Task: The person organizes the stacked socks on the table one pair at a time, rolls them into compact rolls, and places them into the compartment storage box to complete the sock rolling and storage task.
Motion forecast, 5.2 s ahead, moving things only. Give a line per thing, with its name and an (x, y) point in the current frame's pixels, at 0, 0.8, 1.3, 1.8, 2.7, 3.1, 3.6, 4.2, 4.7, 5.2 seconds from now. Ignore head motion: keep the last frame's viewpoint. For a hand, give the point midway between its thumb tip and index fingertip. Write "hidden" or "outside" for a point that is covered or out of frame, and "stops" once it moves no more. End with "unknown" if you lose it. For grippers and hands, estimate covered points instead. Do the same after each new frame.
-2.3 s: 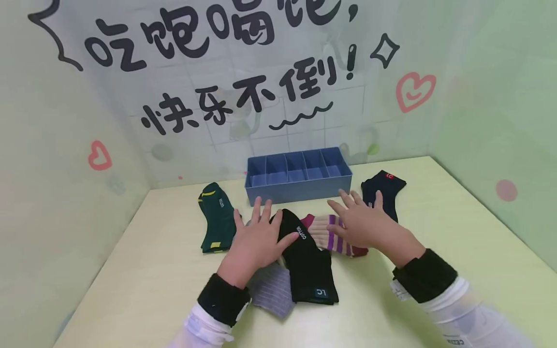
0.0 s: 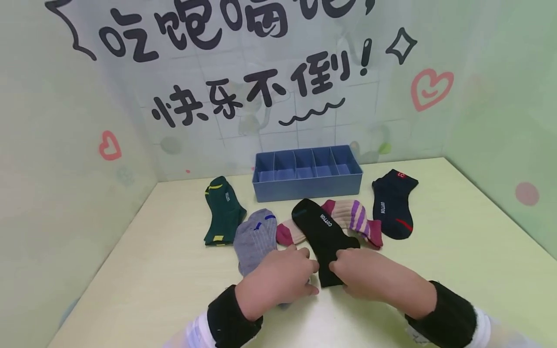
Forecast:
black pair of socks: (328, 240) (324, 246) (323, 245) (322, 246) (322, 243) (321, 242) (319, 239) (317, 239) stops
left hand: (312, 280) (320, 289) (318, 282) (311, 282) (322, 283) (317, 281) (318, 275) (319, 278) (315, 271) (312, 269)
right hand: (335, 279) (332, 281) (331, 277) (332, 287) (329, 278) (331, 276) (330, 282) (328, 273) stops

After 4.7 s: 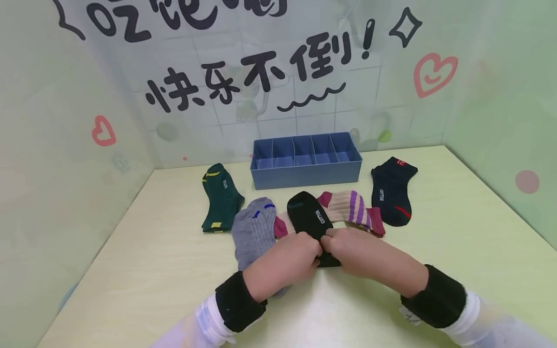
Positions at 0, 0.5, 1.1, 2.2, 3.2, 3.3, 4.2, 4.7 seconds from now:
black pair of socks: (316, 226) (314, 225) (316, 227) (319, 233) (327, 241) (327, 241) (321, 242) (329, 252)
left hand: (313, 260) (310, 258) (314, 260) (316, 262) (320, 266) (319, 267) (314, 270) (317, 275)
right hand: (327, 255) (327, 258) (331, 262) (336, 259) (340, 269) (340, 269) (331, 274) (337, 274)

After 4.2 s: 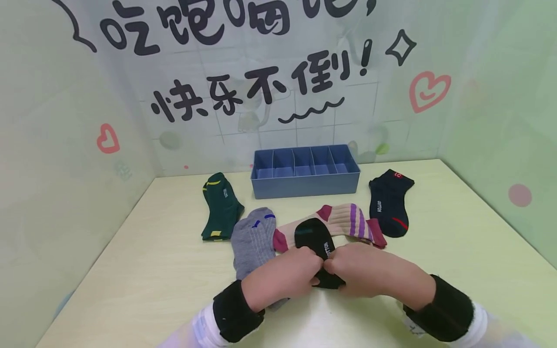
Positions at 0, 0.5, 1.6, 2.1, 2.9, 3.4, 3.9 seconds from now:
black pair of socks: (320, 249) (328, 259) (321, 256) (323, 256) (321, 255) (328, 260) (328, 264)
right hand: (330, 282) (336, 282) (328, 279) (324, 268) (329, 271) (337, 278) (330, 271)

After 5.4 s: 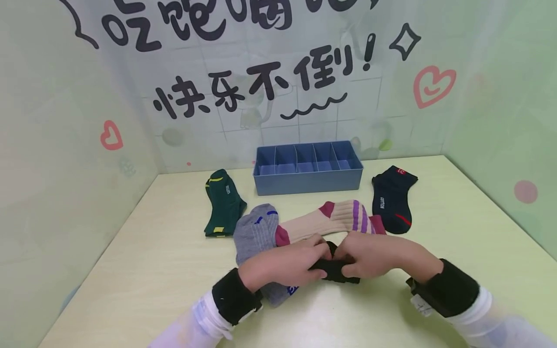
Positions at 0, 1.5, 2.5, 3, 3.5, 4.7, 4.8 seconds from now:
black pair of socks: (334, 267) (326, 263) (327, 266) (341, 206) (338, 155) (342, 163) (342, 164)
left hand: (322, 266) (312, 251) (313, 263) (305, 219) (289, 226) (286, 254) (285, 253)
right hand: (336, 268) (325, 266) (326, 272) (339, 208) (336, 157) (333, 169) (332, 182)

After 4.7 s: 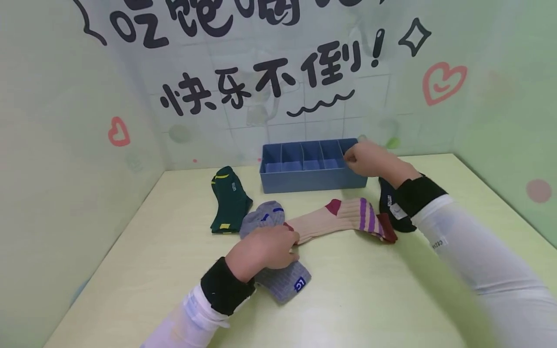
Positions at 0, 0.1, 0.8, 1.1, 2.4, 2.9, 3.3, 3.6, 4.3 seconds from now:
pink socks with purple stripes: (338, 216) (338, 216) (333, 217) (346, 218) (334, 236) stops
left hand: (294, 251) (292, 250) (297, 247) (305, 231) (320, 266) (322, 286) (321, 282) (325, 275) (323, 277)
right hand: (340, 166) (339, 179) (353, 238) (354, 266) (339, 289) (337, 283) (340, 283) (341, 276) (345, 281)

